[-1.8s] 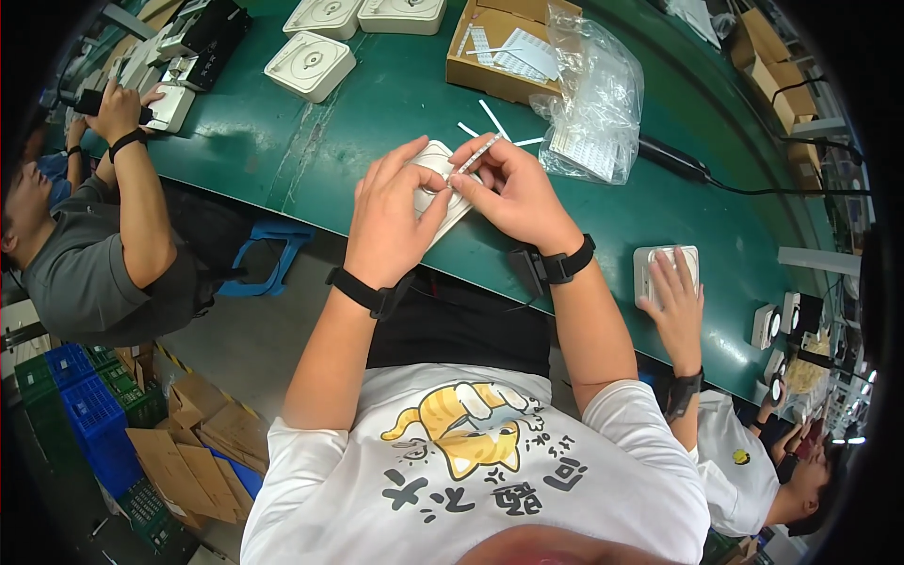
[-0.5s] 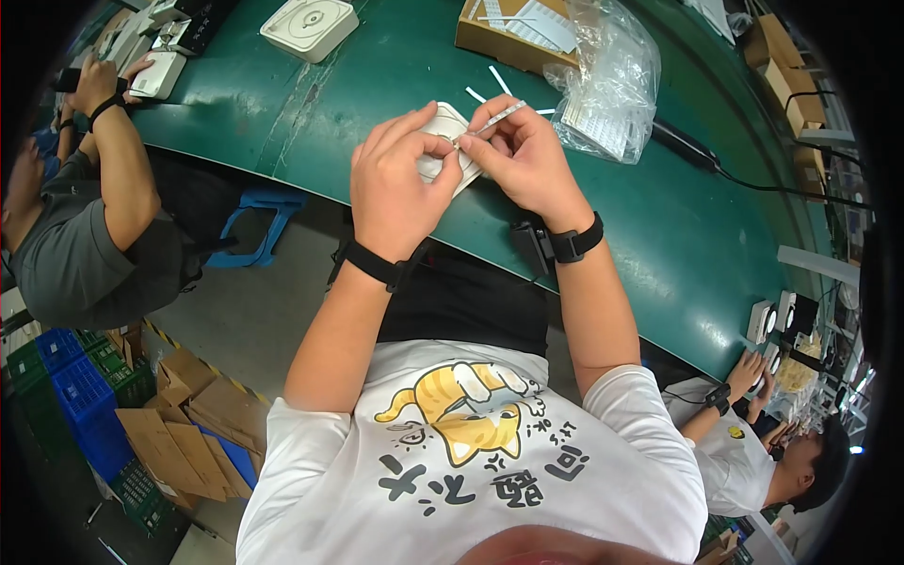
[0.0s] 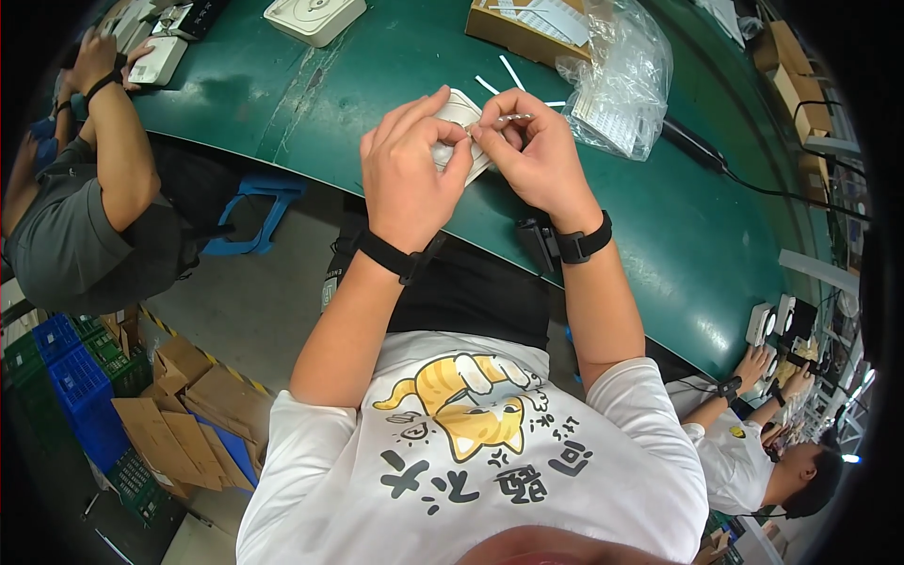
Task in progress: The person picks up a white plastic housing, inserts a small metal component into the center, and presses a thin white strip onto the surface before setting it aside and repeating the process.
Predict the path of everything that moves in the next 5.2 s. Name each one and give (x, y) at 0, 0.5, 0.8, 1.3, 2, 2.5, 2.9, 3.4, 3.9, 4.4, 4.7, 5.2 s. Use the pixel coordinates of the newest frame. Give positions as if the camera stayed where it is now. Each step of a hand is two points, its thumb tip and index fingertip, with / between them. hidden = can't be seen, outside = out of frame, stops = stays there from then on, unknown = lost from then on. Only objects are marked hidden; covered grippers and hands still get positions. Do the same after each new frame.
white plastic housing: (458, 136) (456, 136) (458, 161) (479, 175) (481, 178) (478, 177) (477, 173) (474, 171) (462, 168) (482, 174) stops
thin white strip: (503, 120) (507, 104) (501, 110) (506, 141) (516, 134) (479, 130) hidden hidden hidden hidden hidden hidden
left hand: (465, 141)/(456, 141) (464, 142)/(457, 140) (452, 160)/(455, 136) (480, 161)/(492, 138) (466, 144)/(480, 131) (472, 144)/(467, 131) (442, 155)/(431, 145) (463, 197)/(455, 180) (472, 224)/(463, 148) (471, 224)/(469, 146) (470, 227)/(476, 168) (467, 224)/(478, 170)
right hand: (473, 131)/(482, 127) (471, 132)/(475, 115) (478, 145)/(483, 125) (496, 158)/(505, 133) (498, 160)/(514, 134) (499, 162)/(501, 125) (506, 175)/(479, 140) (501, 172)/(477, 147) (454, 180)/(464, 166) (506, 173)/(511, 159) (502, 173)/(509, 157) (495, 171)/(499, 156)

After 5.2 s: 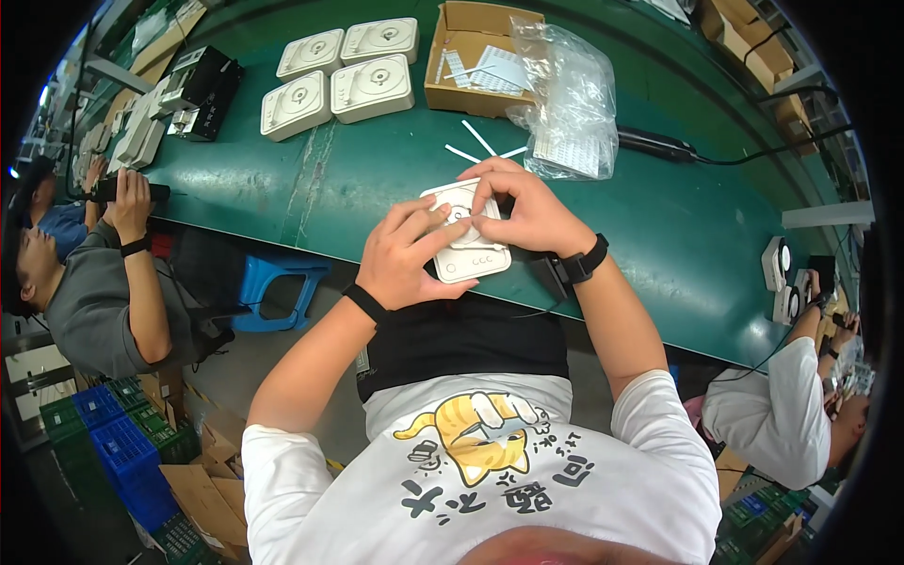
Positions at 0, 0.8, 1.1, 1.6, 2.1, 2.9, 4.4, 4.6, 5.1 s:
white plastic housing: (466, 230) (444, 228) (443, 230) (446, 232) (442, 244) (691, 230) stops
white plastic housing: (371, 88) (371, 88) (371, 88) (371, 88) (371, 88) (384, 148) (422, 204) (426, 210) (427, 210)
thin white strip: (468, 155) (468, 155) (468, 155) (468, 155) (468, 155) (468, 155) (480, 187) stops
left hand: (467, 275)/(465, 227) (442, 239)/(441, 230) (437, 238)/(434, 234) (441, 242)/(440, 231) (446, 241)/(437, 198) (404, 185)/(378, 137) (425, 199)/(417, 190) (422, 206)/(418, 196) (429, 209)/(425, 204)
right hand: (480, 225)/(482, 211) (470, 225)/(470, 196) (472, 227)/(470, 201) (477, 227)/(470, 204) (457, 274)/(448, 217) (504, 190)/(509, 176) (459, 188)/(455, 183) stops

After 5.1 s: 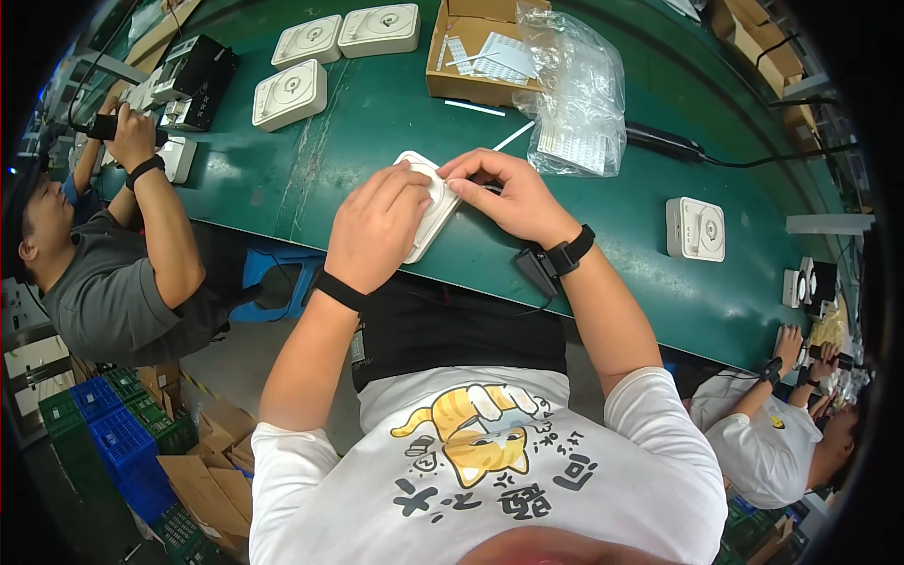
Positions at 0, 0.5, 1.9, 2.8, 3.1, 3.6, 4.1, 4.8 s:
white plastic housing: (422, 205) (424, 204) (424, 202) (431, 200) (427, 202) (426, 204) (427, 201) (463, 211)
thin white strip: (476, 184) (474, 204) hidden (463, 159) (460, 160) (440, 169) (444, 173) (455, 171)
left hand: (424, 203)/(420, 198) (427, 207)/(427, 199) (434, 197)/(435, 191) (439, 198)/(434, 194) (425, 201)/(426, 181) (417, 202)/(417, 172) (414, 200)/(415, 172) (449, 189)/(436, 157)
right hand: (454, 186)/(448, 183) (462, 192)/(457, 178) (459, 197)/(457, 189) (458, 195)/(462, 184) (451, 193)/(461, 185) (447, 192)/(447, 185) (446, 194)/(449, 186) (475, 191)/(477, 182)

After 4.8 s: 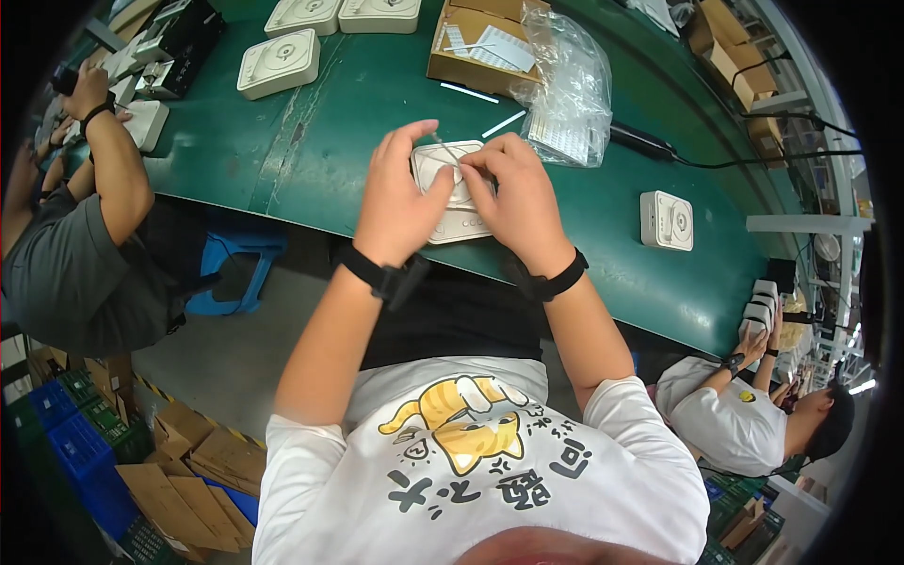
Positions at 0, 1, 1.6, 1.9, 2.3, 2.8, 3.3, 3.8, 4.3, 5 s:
white plastic housing: (455, 191) (456, 191) (454, 193) (453, 193) (457, 192) (433, 190) (432, 186) (429, 189) (436, 198) (439, 198)
left hand: (442, 168)/(431, 136) (450, 227)/(444, 181) (448, 243)/(441, 159) (440, 241)/(447, 186) (436, 234)/(448, 187) (423, 198)/(420, 194) (424, 196)/(424, 192) (429, 192)/(431, 154) (440, 194)/(436, 149) (443, 194)/(438, 151)
right hand: (465, 173)/(468, 164) (475, 186)/(457, 166) (466, 193)/(472, 183) (469, 187)/(473, 173) (463, 185)/(468, 173) (451, 188)/(461, 175) (455, 190)/(463, 176) (450, 195)/(452, 172) (456, 197)/(449, 183) (457, 198)/(451, 186)

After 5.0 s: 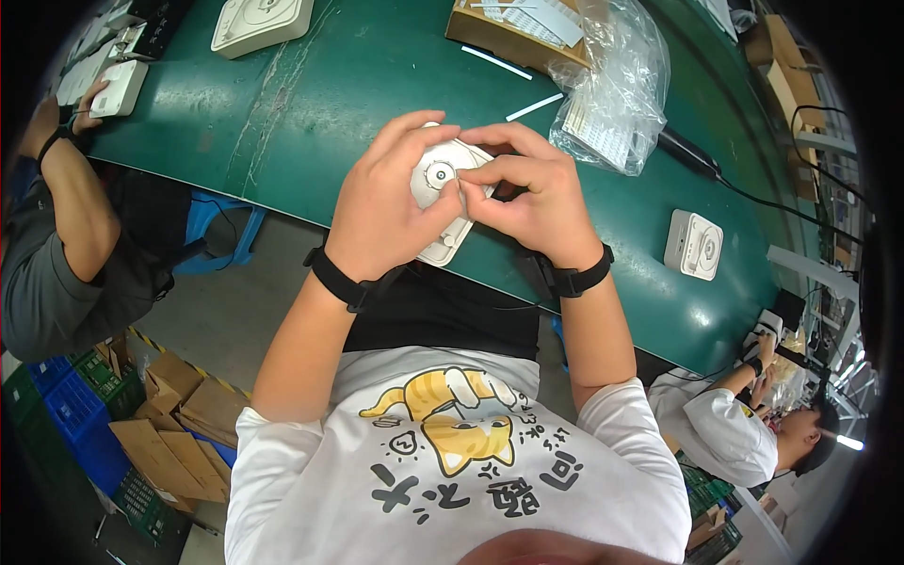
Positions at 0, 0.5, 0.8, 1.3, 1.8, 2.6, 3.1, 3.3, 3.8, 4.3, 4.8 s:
white plastic housing: (445, 192) (444, 213) (623, 247) (659, 264) stops
white plastic housing: (263, 23) (263, 23) (263, 23) (337, 102) (389, 148) (422, 165) (413, 171) (412, 174) (413, 175) (416, 177) (429, 168)
thin white strip: (497, 62) (497, 62) (497, 62) (497, 62) (452, 86) (404, 166) (399, 122) (409, 135) (408, 134) (454, 154) (490, 138)
left hand: (451, 184)/(451, 131) (426, 197)/(427, 134) (278, 76)/(249, 31) (338, 143)/(309, 97) (374, 173)/(355, 137) (408, 182)/(401, 178) (406, 190)/(409, 173) (403, 188)/(415, 175) (399, 179)/(412, 167) (410, 186)/(407, 169) (433, 179)/(429, 172)
right hand: (468, 188)/(462, 175) (439, 265)/(447, 159) (587, 268)/(647, 221) (522, 89)/(524, 84) (470, 128)/(476, 121) (427, 162)/(426, 149) (423, 161)/(420, 147) (427, 159)/(427, 149) (426, 157)/(429, 149) (432, 161)/(438, 152) (453, 160)/(457, 147)

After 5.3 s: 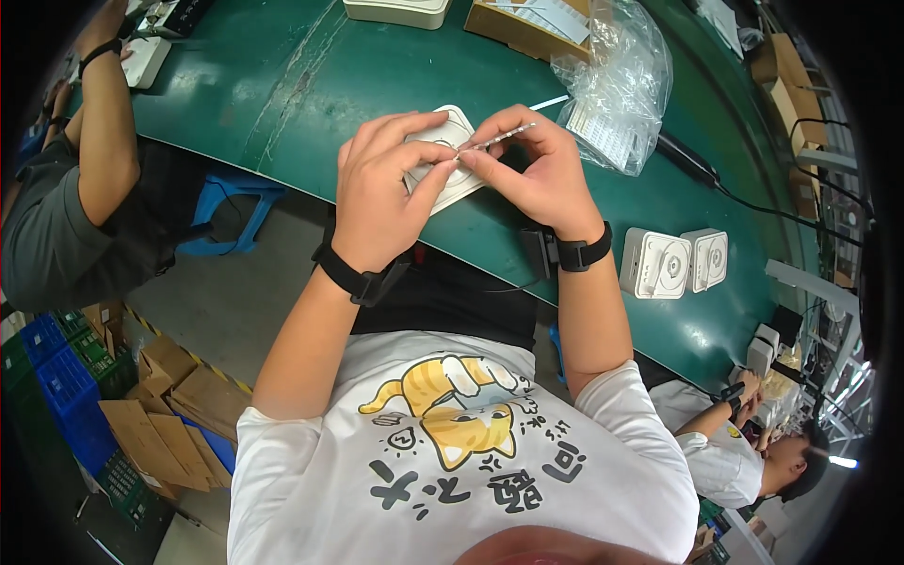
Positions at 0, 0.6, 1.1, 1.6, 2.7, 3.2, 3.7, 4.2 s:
white plastic housing: (444, 157) (450, 159) (450, 162) (450, 162) (458, 153) stops
thin white strip: (497, 137) (489, 145) (492, 153) (507, 148) (514, 124) (507, 123) (507, 116) (506, 123)
right hand: (467, 161)/(473, 145) (470, 163)/(477, 149) (476, 173)/(480, 165) (476, 175)/(475, 168) (476, 155)/(473, 155) (475, 156)/(476, 154) stops

